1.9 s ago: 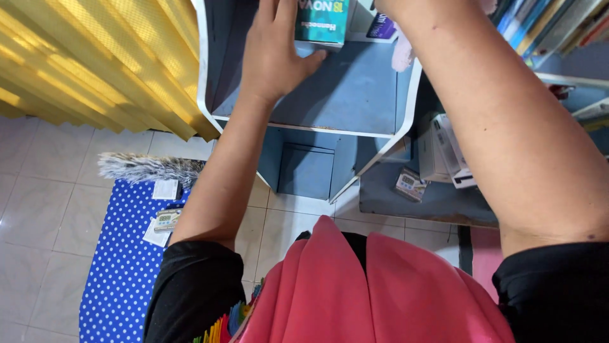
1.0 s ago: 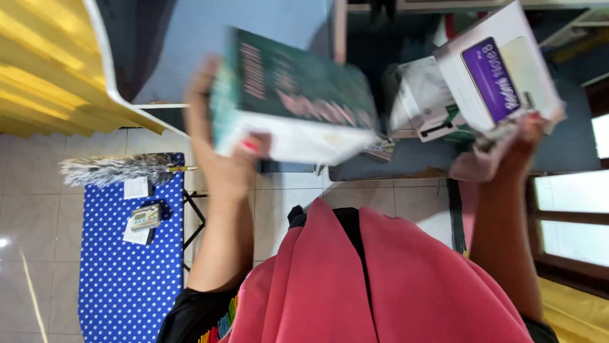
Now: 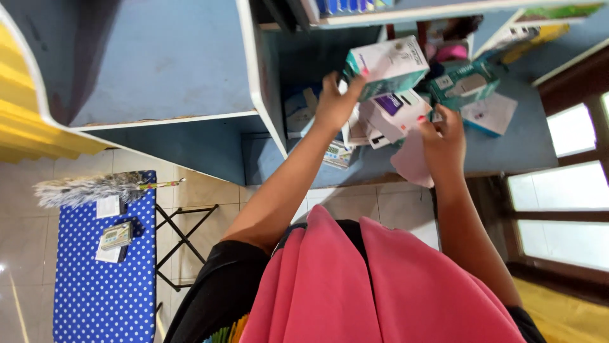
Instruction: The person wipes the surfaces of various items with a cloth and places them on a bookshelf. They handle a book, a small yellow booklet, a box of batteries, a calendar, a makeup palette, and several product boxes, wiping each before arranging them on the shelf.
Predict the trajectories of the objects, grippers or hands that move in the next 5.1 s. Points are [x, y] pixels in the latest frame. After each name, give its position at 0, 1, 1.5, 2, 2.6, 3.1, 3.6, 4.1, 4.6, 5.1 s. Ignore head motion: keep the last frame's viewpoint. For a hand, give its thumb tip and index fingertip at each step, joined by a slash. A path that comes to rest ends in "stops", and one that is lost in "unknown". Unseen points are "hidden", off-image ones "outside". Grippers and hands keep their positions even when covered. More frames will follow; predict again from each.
teal and white Nova 18 bulb box: [388, 67] [440, 30] stops
small pink cloth: [412, 159] hidden hidden outside [532, 280] [582, 211] outside outside outside outside
pale pink Pixel box: hidden outside [252, 45] [333, 223] [560, 211] outside outside outside outside outside
red and blue Vivan headset box: hidden hidden outside [305, 75] [486, 154] [590, 103] outside outside [565, 85] [600, 82]
right hand: [424, 122]/[438, 107] outside unknown

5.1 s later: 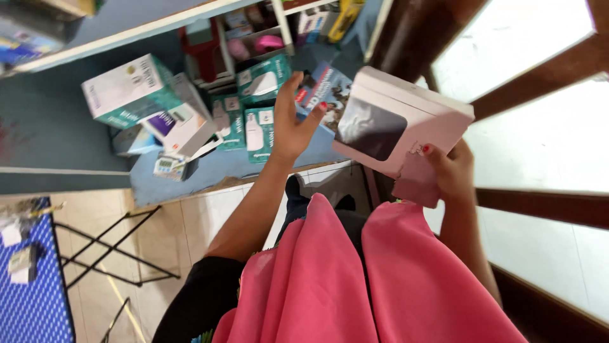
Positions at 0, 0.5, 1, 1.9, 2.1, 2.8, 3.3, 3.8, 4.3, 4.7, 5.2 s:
small pink cloth: [417, 179] [363, 129] [146, 283] [33, 309] [90, 313] [82, 122] [56, 210] outside outside outside outside
pale pink Pixel box: [402, 122] [292, 192] [155, 229] [59, 272] [43, 254] [97, 214] outside outside outside outside outside
left hand: [327, 109]/[307, 76] [277, 196]/[273, 174] [134, 255]/[138, 240] [26, 336]/[54, 290] [14, 318]/[33, 282] [37, 249]/[42, 226] outside outside outside outside outside
right hand: [427, 144]/[430, 134] [361, 96]/[370, 90] [159, 304]/[140, 301] [39, 298]/[17, 300] [103, 295]/[84, 301] [115, 151]/[105, 131] [43, 237]/[44, 199] outside outside outside outside

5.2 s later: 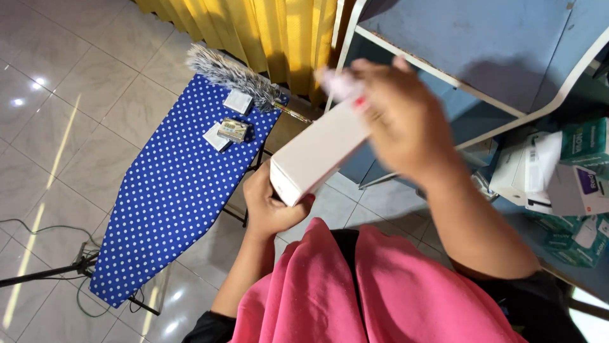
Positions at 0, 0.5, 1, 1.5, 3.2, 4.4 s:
small pink cloth: [339, 84] [375, 151] [433, 203] [417, 157] outside [527, 249]
pale pink Pixel box: [321, 151] [284, 130] [390, 123] [490, 30] outside outside
left hand: [306, 197]/[294, 161] [261, 180]/[257, 152] [337, 114]/[324, 90] [425, 112]/[400, 55] [507, 50]/outside [526, 226]/[529, 225]
right hand: [353, 103]/[347, 84] [383, 145]/[372, 139] [423, 161]/[422, 126] [394, 145]/[430, 121] outside [545, 260]/[537, 244]

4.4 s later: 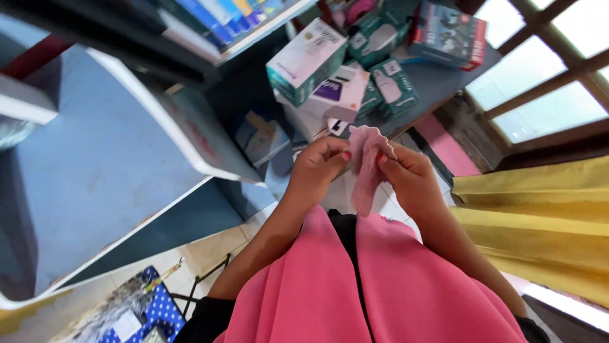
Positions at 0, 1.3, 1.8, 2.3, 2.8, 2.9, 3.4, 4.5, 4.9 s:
small pink cloth: [367, 162] [543, 84] [551, 54] [599, 33] outside [545, 15] outside [397, 28] [417, 41]
red and blue Vivan headset box: [449, 34] [449, 34] [441, 43] [456, 44] outside outside outside [345, 41] [342, 58]
left hand: [347, 152]/[351, 145] [525, 68]/[528, 73] [464, 49]/[452, 62] [475, 36]/[466, 35] outside outside outside [326, 22]/[331, 10] [303, 38]/[322, 32]
right hand: [384, 156]/[370, 148] [554, 82]/[553, 62] [565, 55]/[557, 52] outside [580, 3]/outside [563, 19]/outside [533, 2]/outside [421, 40]/[413, 16] [422, 64]/[415, 48]

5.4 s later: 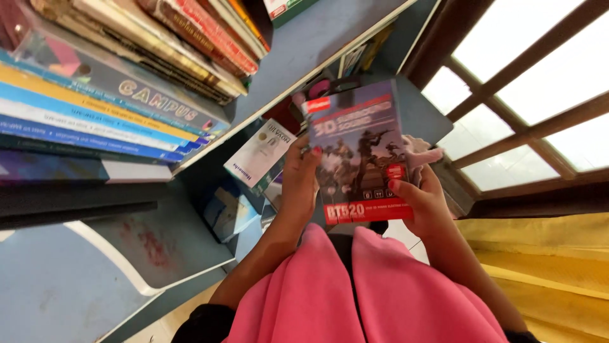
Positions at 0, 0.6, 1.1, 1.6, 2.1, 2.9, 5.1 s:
small pink cloth: [420, 155] [339, 214] [324, 196] [370, 281] outside outside hidden
pale pink Pixel box: [19, 187] [19, 187] [19, 187] [19, 187] [19, 187] [19, 187] [43, 144]
red and blue Vivan headset box: [360, 154] [330, 149] [359, 193] [324, 224] [318, 338] [218, 329] hidden
left hand: [315, 156]/[315, 139] [318, 186]/[330, 169] [342, 230]/[346, 199] [316, 265]/[324, 231] outside/[325, 340] outside [58, 156]/outside
right hand: [394, 185]/[395, 152] [350, 216]/[350, 191] [343, 218]/[333, 192] [383, 286]/[374, 269] outside outside unknown

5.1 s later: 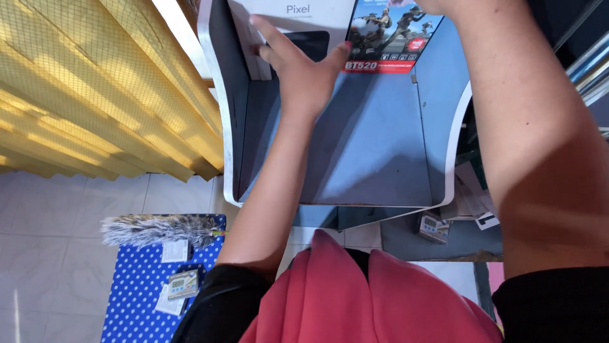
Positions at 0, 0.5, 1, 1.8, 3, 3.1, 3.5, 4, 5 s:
teal and white Nova 18 bulb box: [459, 160] [459, 160] [459, 160] [459, 160] [563, 127] [567, 124] outside outside outside
white and purple Redmi phone box: [472, 210] [472, 210] [472, 210] [472, 210] [546, 169] [551, 169] [605, 186] outside outside
small pink cloth: hidden hidden [375, 49] [506, 253] [542, 208] [549, 210] [600, 238] outside outside
pale pink Pixel box: [293, 33] [292, 26] [287, 27] [322, 46] hidden hidden hidden hidden hidden
left hand: [345, 51]/[254, 17] [330, 45]/[265, 14] [360, 71]/[299, 26] [490, 242]/[495, 239] [500, 136]/[469, 123] [504, 138]/[476, 127] [553, 161]/[526, 149] [539, 168]/[516, 160] [540, 177]/[528, 175]

